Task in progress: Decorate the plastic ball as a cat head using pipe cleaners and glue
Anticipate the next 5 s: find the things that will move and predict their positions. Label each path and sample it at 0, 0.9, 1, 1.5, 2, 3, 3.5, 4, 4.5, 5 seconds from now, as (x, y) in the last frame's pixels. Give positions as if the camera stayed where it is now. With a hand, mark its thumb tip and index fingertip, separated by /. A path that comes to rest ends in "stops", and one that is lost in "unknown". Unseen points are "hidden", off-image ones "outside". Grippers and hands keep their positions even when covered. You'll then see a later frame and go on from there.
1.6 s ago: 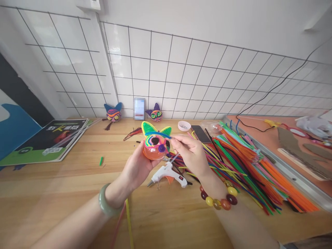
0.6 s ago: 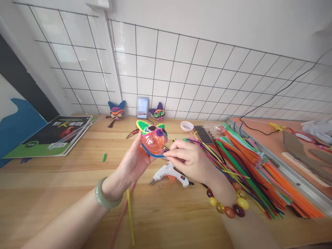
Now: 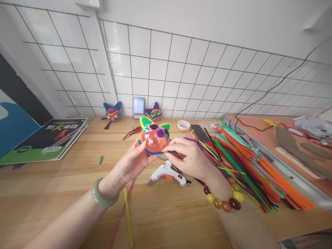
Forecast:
orange plastic ball cat head with green ears: (155, 139) (153, 141) (152, 141) (151, 141) (150, 142) (151, 140) (150, 140) (150, 140) (143, 137) (121, 133)
blue pipe cleaner: (158, 153) (157, 156) (157, 155) (158, 151) (157, 148) (158, 150) (157, 151) (157, 151) (151, 149) (128, 139)
left hand: (148, 140)/(155, 134) (141, 135)/(156, 135) (141, 134)/(157, 136) (139, 133)/(156, 136) (141, 135)/(154, 134) (143, 136)/(154, 135) (142, 136)/(152, 134) (143, 136)/(154, 134) (135, 132)/(148, 132) (112, 131)/(124, 130)
right hand: (167, 152)/(161, 154) (166, 155)/(162, 157) (166, 154)/(162, 156) (165, 151)/(163, 153) (165, 148)/(164, 151) (165, 151)/(161, 152) (164, 152)/(159, 153) (164, 152)/(159, 153) (164, 152)/(158, 153) (166, 141)/(163, 138)

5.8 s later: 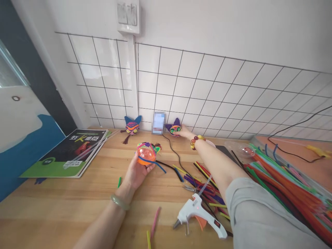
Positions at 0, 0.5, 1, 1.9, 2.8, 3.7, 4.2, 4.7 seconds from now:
orange plastic ball cat head with green ears: (146, 154) (147, 154) (147, 154) (145, 153) (165, 156) (157, 148) (147, 164) (151, 174)
blue pipe cleaner: (154, 162) (154, 162) (154, 162) (154, 159) (170, 189) (181, 177) stops
left hand: (139, 151)/(148, 151) (139, 151)/(148, 150) (140, 151)/(147, 150) (137, 149)/(148, 149) (156, 152)/(164, 148) (146, 144)/(158, 141) (142, 161)/(146, 156) (148, 173)/(149, 166)

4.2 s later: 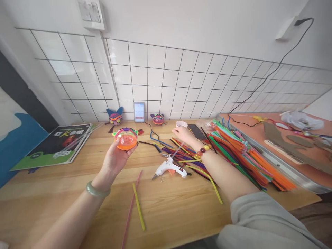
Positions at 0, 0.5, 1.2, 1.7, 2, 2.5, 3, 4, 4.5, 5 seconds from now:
orange plastic ball cat head with green ears: (126, 140) (131, 147) (131, 147) (136, 151) (136, 151) (138, 152) (139, 153) (140, 152) (142, 153) (143, 153)
red pipe cleaner: hidden hidden (190, 107) (145, 159) (145, 159) (145, 155) stops
left hand: (122, 137)/(125, 135) (128, 146)/(129, 142) (128, 147)/(130, 144) (134, 150)/(137, 148) (135, 151)/(137, 148) (140, 154)/(141, 149) (143, 157)/(142, 149) (140, 156)/(142, 147) (138, 154)/(142, 148) (143, 156)/(143, 149)
right hand: (171, 134)/(171, 131) (176, 140)/(176, 136) (189, 100)/(185, 101) (146, 162)/(149, 170) (147, 162)/(147, 168) (150, 156)/(147, 158) (150, 154)/(148, 157) (150, 157)/(148, 160) stops

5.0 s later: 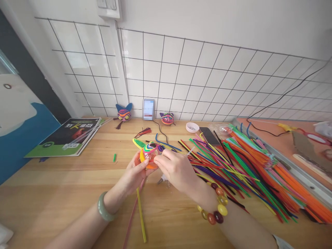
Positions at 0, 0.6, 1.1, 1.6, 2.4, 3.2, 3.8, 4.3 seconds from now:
right hand: (159, 160)/(157, 164) (157, 160)/(157, 163) (158, 160)/(156, 162) (158, 160)/(156, 162) (156, 159)/(156, 161) (156, 157)/(155, 160) (157, 156)/(154, 156) (157, 158)/(153, 162)

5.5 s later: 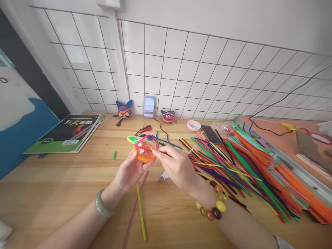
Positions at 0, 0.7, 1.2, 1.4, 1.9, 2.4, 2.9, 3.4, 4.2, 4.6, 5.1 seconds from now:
red pipe cleaner: (151, 150) (151, 151) (150, 155) stops

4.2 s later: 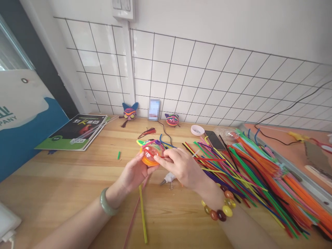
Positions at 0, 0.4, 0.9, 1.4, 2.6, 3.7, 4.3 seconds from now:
orange plastic ball cat head with green ears: (152, 153) (152, 153) (151, 152) (151, 151) (148, 148) (146, 146) (150, 148)
red pipe cleaner: (155, 158) (154, 159) (155, 159) (155, 161) (165, 140) (180, 134) (180, 134)
white hot glue gun: (170, 178) (170, 178) (170, 178) (170, 178) (170, 178) (178, 175) (197, 158)
left hand: (146, 152)/(153, 149) (145, 152)/(154, 150) (144, 153)/(150, 146) (143, 154)/(150, 147) (143, 150)/(147, 143) (144, 151)/(144, 142) (150, 155)/(147, 146)
right hand: (165, 162)/(155, 157) (166, 161)/(155, 157) (166, 162)/(153, 159) (166, 163)/(153, 161) (174, 144)/(162, 137) (178, 177)/(186, 184) (197, 162)/(192, 164)

